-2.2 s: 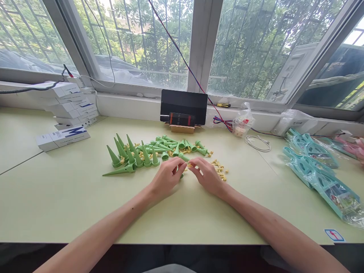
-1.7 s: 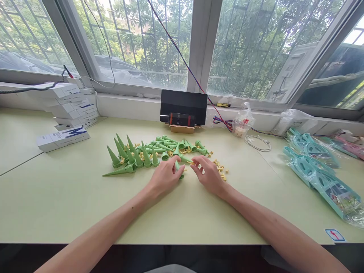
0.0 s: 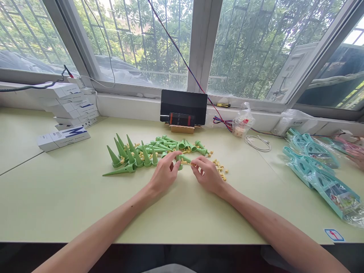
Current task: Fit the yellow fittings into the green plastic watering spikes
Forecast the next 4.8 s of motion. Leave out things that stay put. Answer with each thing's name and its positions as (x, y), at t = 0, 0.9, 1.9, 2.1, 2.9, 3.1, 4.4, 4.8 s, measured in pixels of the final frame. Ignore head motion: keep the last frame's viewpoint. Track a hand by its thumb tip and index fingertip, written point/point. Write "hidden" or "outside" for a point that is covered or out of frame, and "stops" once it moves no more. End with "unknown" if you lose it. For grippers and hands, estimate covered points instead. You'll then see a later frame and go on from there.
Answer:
left hand: (180, 162)/(183, 155) (183, 164)/(186, 152) (184, 164)/(184, 164) (185, 165)/(185, 166) (187, 167)/(185, 172) stops
right hand: (194, 167)/(190, 168) (192, 168)/(189, 166) (191, 168)/(189, 168) (191, 168)/(189, 167) (192, 166)/(190, 168) (192, 166)/(190, 168) (191, 168)/(192, 174) (191, 167)/(198, 177)

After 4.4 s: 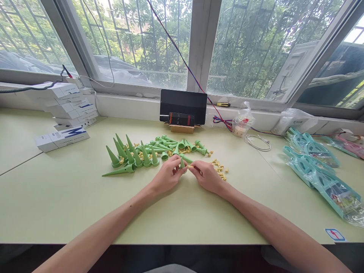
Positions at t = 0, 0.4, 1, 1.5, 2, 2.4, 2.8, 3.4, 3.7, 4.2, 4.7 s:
right hand: (191, 168)/(192, 174) (191, 167)/(197, 177) (192, 167)/(199, 178) (190, 170)/(189, 165) stops

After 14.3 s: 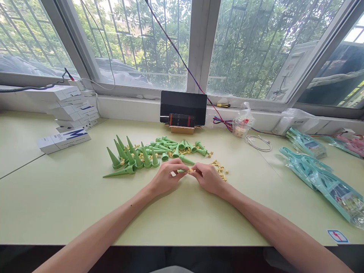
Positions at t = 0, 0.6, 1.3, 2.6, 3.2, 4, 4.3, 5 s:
green plastic watering spike: (181, 171) (181, 172) (180, 173) (181, 172) (174, 160) (164, 160) (164, 159) (162, 157)
small yellow fitting: (191, 171) (191, 172) (190, 173) (191, 172) (181, 161) hidden hidden hidden
left hand: (187, 172)/(191, 171) (187, 172)/(191, 172) (188, 173)/(190, 173) (186, 172)/(191, 173) (181, 163)/(181, 162) (172, 158)/(170, 147) (166, 156)/(169, 147) (176, 160)/(177, 158)
right hand: (191, 172)/(193, 175) (191, 172)/(193, 175) (190, 173)/(193, 176) (190, 172)/(193, 176) (191, 169)/(193, 175) (190, 173)/(196, 181) (191, 171)/(195, 180) (197, 169)/(192, 162)

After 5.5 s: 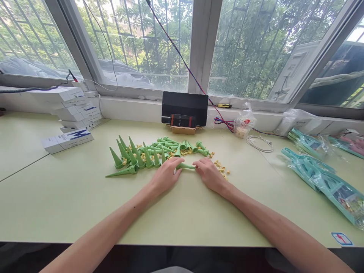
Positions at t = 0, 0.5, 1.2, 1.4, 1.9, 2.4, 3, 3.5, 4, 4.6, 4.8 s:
left hand: (180, 168)/(187, 162) (185, 169)/(188, 166) (187, 163)/(182, 170) (187, 164)/(181, 170) stops
right hand: (198, 168)/(192, 167) (202, 162)/(198, 157) (202, 161)/(199, 161) (202, 161)/(199, 161) (218, 150)/(214, 150) (217, 152)/(218, 158) (215, 158)/(217, 161) (215, 159)/(217, 164) (213, 159)/(215, 163) stops

